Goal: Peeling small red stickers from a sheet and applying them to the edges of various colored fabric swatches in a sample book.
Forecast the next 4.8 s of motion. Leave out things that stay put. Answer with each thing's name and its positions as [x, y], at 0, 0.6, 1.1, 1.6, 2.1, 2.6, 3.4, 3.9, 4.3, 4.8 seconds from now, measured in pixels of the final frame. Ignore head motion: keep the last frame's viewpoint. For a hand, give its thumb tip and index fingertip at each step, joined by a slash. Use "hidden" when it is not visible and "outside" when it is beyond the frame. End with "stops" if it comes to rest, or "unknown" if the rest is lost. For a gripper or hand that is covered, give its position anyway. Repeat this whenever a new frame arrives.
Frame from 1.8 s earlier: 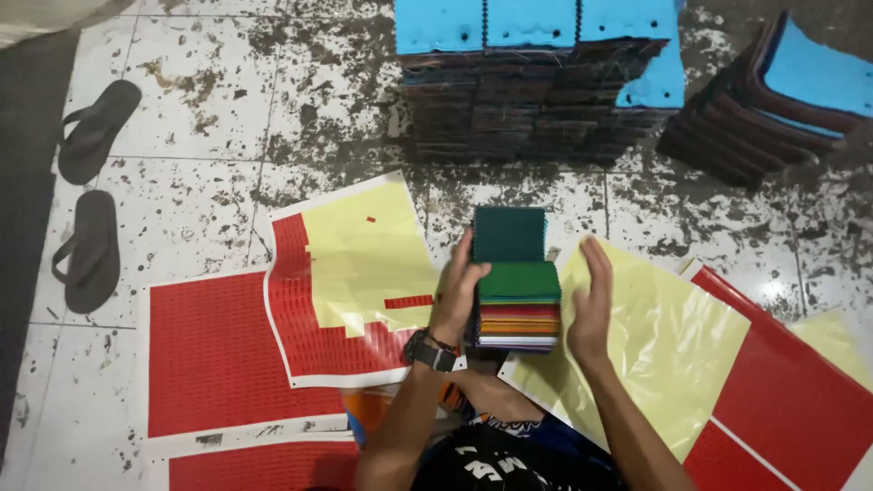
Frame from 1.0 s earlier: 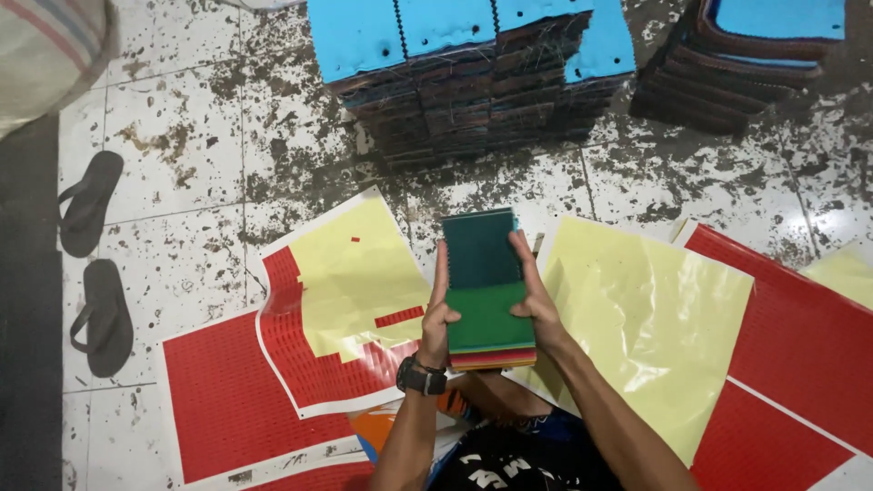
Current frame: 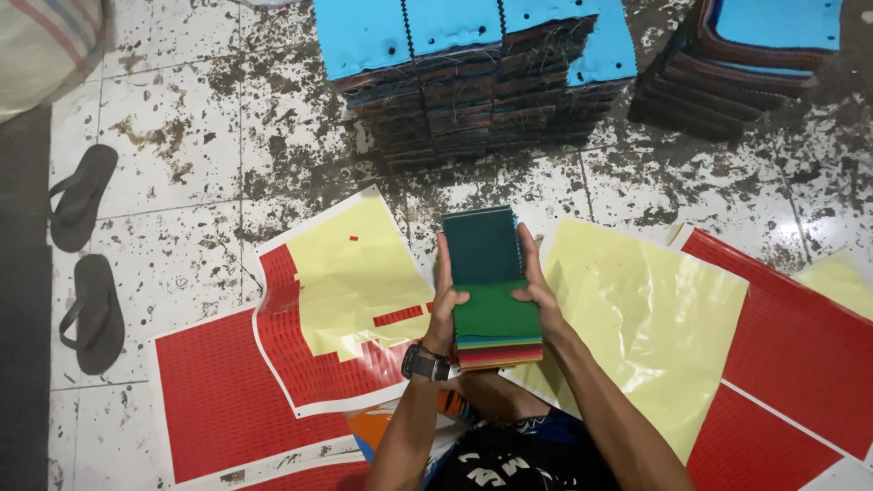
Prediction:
partly peeled red and yellow sticker sheet: [346, 306] [346, 306] [346, 306] [346, 306] [344, 318] [323, 318] [329, 307] [331, 301] [326, 306] [335, 302]
left hand: [467, 296]/[440, 235] [456, 282]/[433, 236] [449, 277]/[433, 236] [374, 276]/[379, 261] [396, 383]/[374, 364] [359, 400]/[345, 363] [391, 380]/[383, 362] [392, 381]/[385, 361] [389, 374]/[384, 375] [390, 383]/[381, 357]
right hand: [517, 297]/[522, 223] [524, 274]/[531, 225] [527, 266]/[530, 222] [591, 228]/[579, 210] [439, 378]/[439, 350] [397, 381]/[393, 355] [399, 374]/[397, 360] [402, 373]/[398, 368] [408, 386]/[392, 362] [398, 369]/[400, 362]

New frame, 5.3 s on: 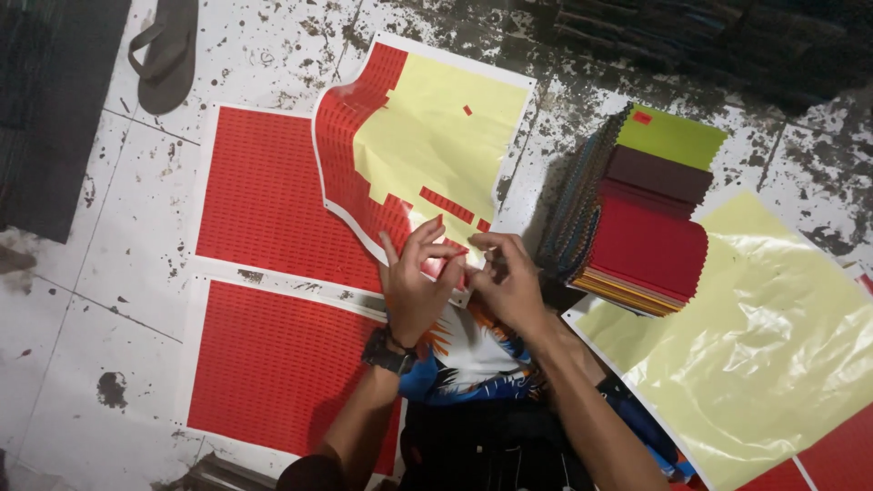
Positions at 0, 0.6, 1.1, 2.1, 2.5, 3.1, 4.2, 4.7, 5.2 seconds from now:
partly peeled red and yellow sticker sheet: [421, 161] [420, 158] [421, 163] [418, 163] [418, 163] [420, 162] [400, 155] [411, 167] [439, 175]
left hand: [459, 259]/[440, 223] [455, 267]/[452, 221] [467, 264]/[423, 218] [457, 262]/[441, 213] [455, 257]/[417, 215] [449, 243]/[440, 204] [423, 241]/[379, 194] [398, 237]/[353, 196] [439, 250]/[388, 199]
right hand: [465, 279]/[473, 247] [465, 258]/[468, 246] [475, 275]/[469, 256] [470, 255]/[474, 248] [475, 269]/[470, 237] [461, 256]/[465, 251] [451, 220]/[453, 205] [449, 235]/[449, 227] [442, 257]/[449, 255]

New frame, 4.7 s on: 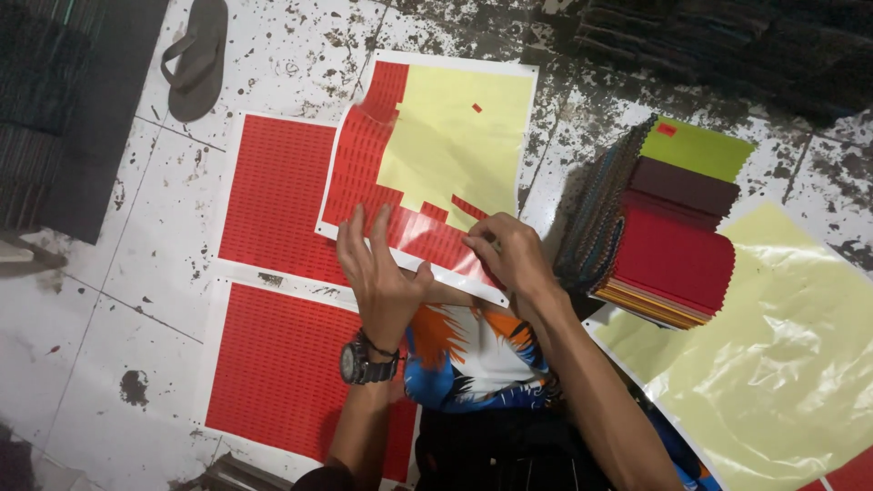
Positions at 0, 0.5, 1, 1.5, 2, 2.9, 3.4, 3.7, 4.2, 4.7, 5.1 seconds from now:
multicolored fabric swatch book: [666, 224] [666, 224] [666, 224] [666, 224] [640, 233] [646, 234] stops
partly peeled red and yellow sticker sheet: [430, 175] [457, 182] [455, 183] [449, 176] stops
left hand: [420, 244]/[376, 202] [459, 257]/[410, 206] [419, 244]/[379, 209] [482, 203]/[515, 166] [642, 145]/[648, 122] [627, 147]/[629, 107] [619, 143]/[621, 111] [620, 142]/[621, 112] [622, 141]/[622, 114] [635, 163]/[626, 114] [618, 159]/[614, 106]
right hand: [467, 242]/[468, 235] [461, 264]/[468, 262] [484, 264]/[489, 260] [528, 291]/[564, 252] [698, 154]/[702, 131] [676, 195]/[677, 196] [694, 175]/[693, 186] [693, 162]/[697, 175] [684, 152]/[692, 161] [679, 170]/[686, 149] [686, 153]/[691, 168]

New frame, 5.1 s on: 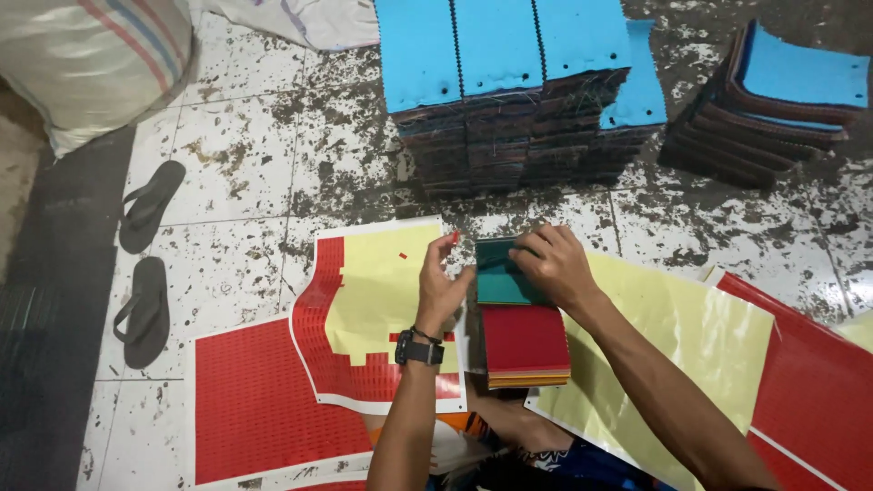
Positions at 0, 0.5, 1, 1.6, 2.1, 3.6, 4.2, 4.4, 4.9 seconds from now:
left hand: [473, 270]/[454, 237] [474, 268]/[458, 239] [467, 276]/[473, 261] [473, 277]/[482, 271] [478, 270]/[472, 261] [468, 275]/[474, 238] [474, 272]/[476, 263] [475, 273]/[477, 267] [473, 278]/[483, 259]
right hand: [510, 252]/[519, 259] [518, 282]/[513, 283] [507, 278]/[496, 268] [498, 275]/[495, 270] [499, 257]/[499, 260] [494, 267]/[490, 260] [494, 258]/[492, 256] [493, 259]/[491, 258] [501, 253]/[499, 238]

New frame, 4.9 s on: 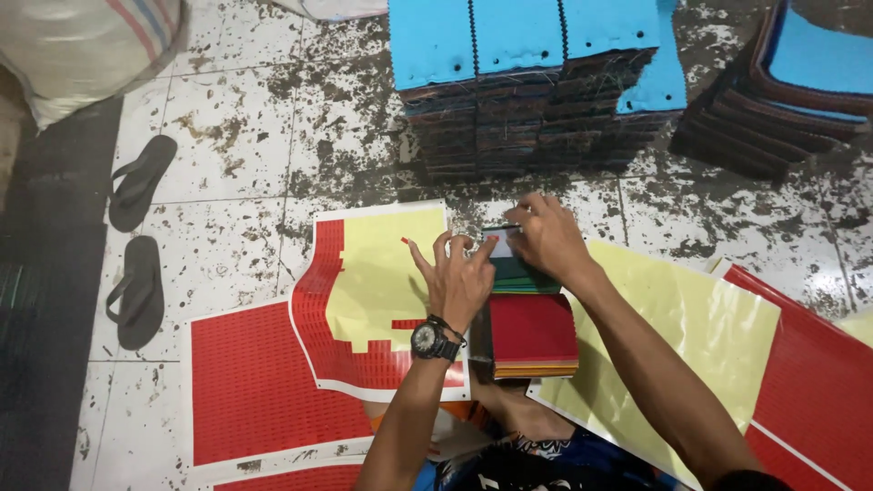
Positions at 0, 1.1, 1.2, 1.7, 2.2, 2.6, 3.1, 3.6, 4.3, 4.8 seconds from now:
small red sticker: hidden hidden hidden hidden hidden hidden [469, 242] [499, 250] [493, 239] hidden
left hand: [481, 264]/[492, 245] [479, 250]/[489, 218] [481, 245]/[482, 223] [484, 256]/[486, 249] [482, 258]/[490, 243] [462, 251]/[467, 224] [460, 249]/[462, 221] [480, 249]/[481, 219] [485, 261]/[490, 248] [486, 262]/[492, 243]
right hand: [510, 239]/[508, 224] [506, 253]/[501, 252] [506, 250]/[501, 248] [505, 243]/[499, 245] [513, 240]/[512, 230] [509, 242]/[514, 229] [513, 262]/[518, 259] [510, 254]/[506, 254] [501, 242]/[500, 244] [513, 240]/[516, 237]

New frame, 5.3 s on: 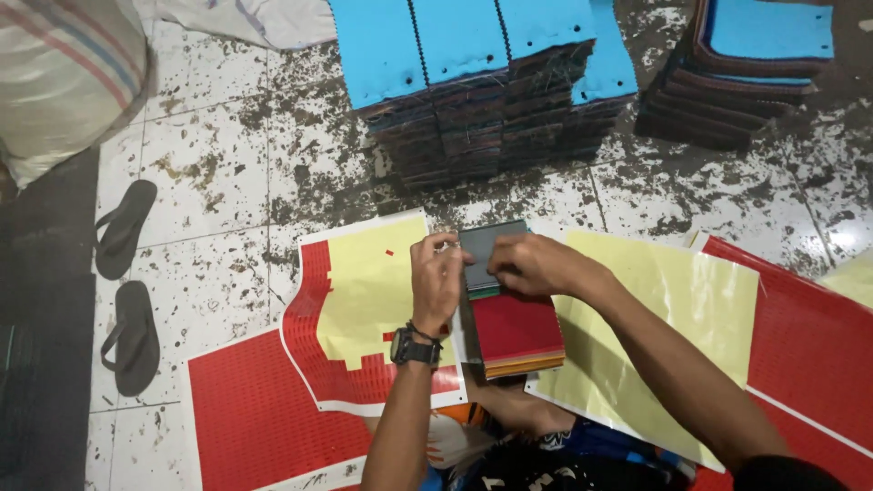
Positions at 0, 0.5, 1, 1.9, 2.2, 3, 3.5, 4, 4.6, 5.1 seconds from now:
small red sticker: hidden [457, 273] [472, 241] [469, 242] [469, 242] hidden hidden hidden hidden hidden
small red sticker: hidden hidden hidden hidden hidden [476, 260] [472, 244] [471, 243] [471, 243] hidden
left hand: [454, 249]/[472, 255] [443, 220]/[466, 199] [459, 255]/[457, 250] [464, 265]/[467, 253] [459, 264]/[460, 244] [448, 207]/[456, 198] [475, 265]/[473, 264] [474, 267]/[469, 252] [473, 268]/[461, 245] [477, 266]/[484, 256]
right hand: [500, 281]/[498, 277] [466, 273]/[461, 272] [479, 244]/[476, 242] [492, 243]/[487, 226] [489, 241]/[503, 241] [484, 264]/[480, 263] [477, 247]/[480, 248] [479, 245]/[482, 246] [493, 239]/[498, 237] [509, 287]/[507, 281]

